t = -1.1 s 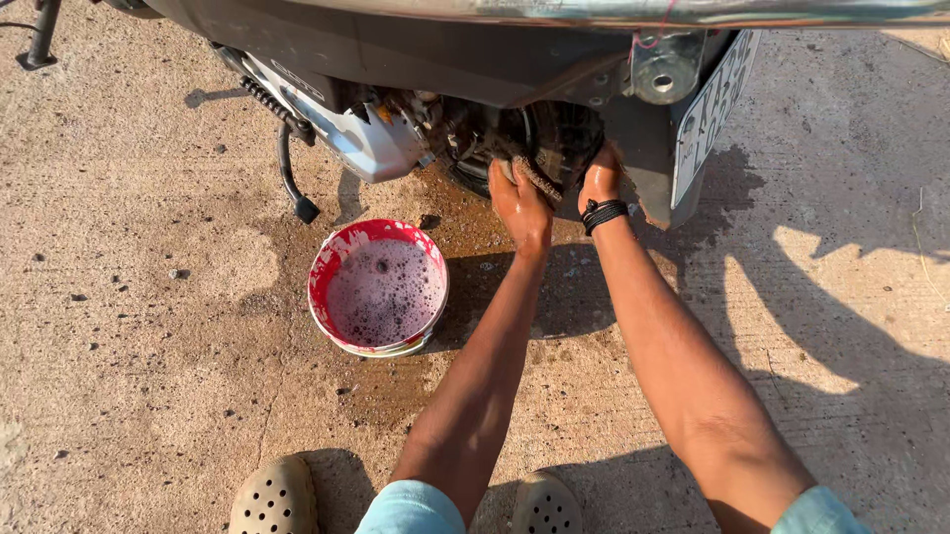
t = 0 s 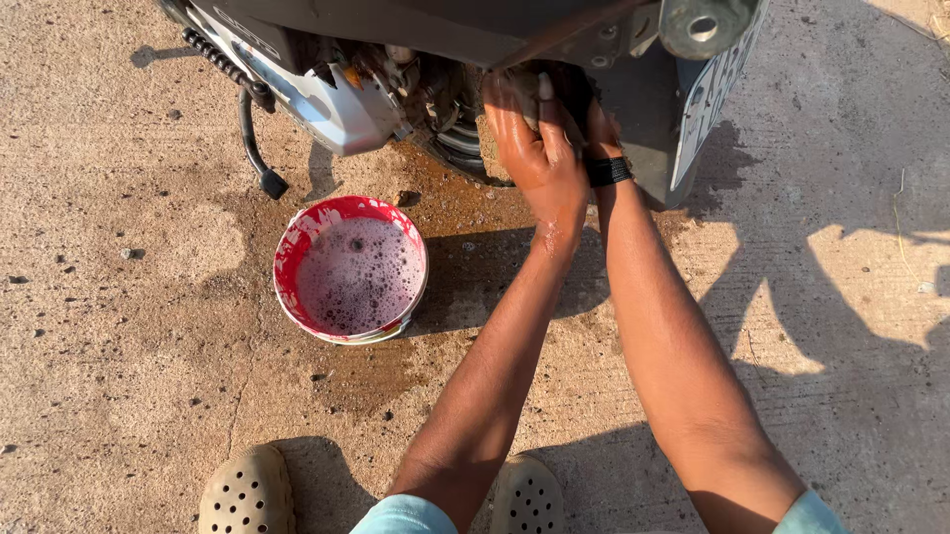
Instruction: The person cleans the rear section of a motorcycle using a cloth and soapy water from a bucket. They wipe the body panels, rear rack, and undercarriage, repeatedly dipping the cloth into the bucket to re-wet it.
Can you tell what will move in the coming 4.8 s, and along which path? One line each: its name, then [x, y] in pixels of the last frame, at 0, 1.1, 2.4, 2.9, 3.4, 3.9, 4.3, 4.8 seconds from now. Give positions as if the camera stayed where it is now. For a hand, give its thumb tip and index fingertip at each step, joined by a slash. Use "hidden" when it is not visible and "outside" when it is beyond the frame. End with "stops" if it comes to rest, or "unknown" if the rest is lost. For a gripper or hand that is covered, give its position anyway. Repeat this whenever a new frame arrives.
brown cloth: [512, 126] [473, 136] [480, 151] [498, 170] [503, 219] [482, 275] [387, 264] [290, 250]
left hand: [551, 113]/[534, 84] [488, 161]/[486, 147] [514, 164]/[495, 118] [479, 192]/[479, 155] [466, 198]/[469, 180] [360, 229]/[418, 225] [327, 249]/[302, 200] [230, 264]/[228, 218]
right hand: [568, 90]/[569, 74] [582, 111]/[582, 71] [608, 44]/[596, 34] [528, 53]/[550, 37] [573, 232]/[536, 209] [522, 256]/[501, 245] [409, 280]/[404, 231] [355, 278]/[343, 256]

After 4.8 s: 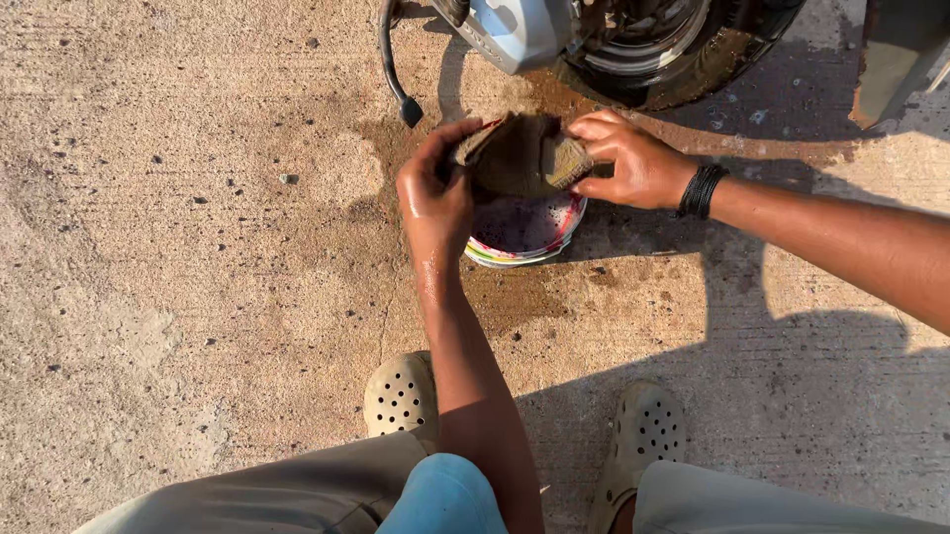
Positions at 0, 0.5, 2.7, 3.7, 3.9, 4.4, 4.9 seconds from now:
brown cloth: [520, 156] [502, 211] [536, 75] [532, 166] [518, 140] [531, 126] [502, 148]
left hand: [466, 169]/[474, 118] [450, 156]/[385, 118] [443, 124]/[493, 104] [444, 150]/[483, 137] [439, 145]/[469, 134] [450, 114]/[510, 102] [460, 142]/[494, 124]
right hand: [576, 188]/[563, 165] [488, 219]/[475, 184] unknown

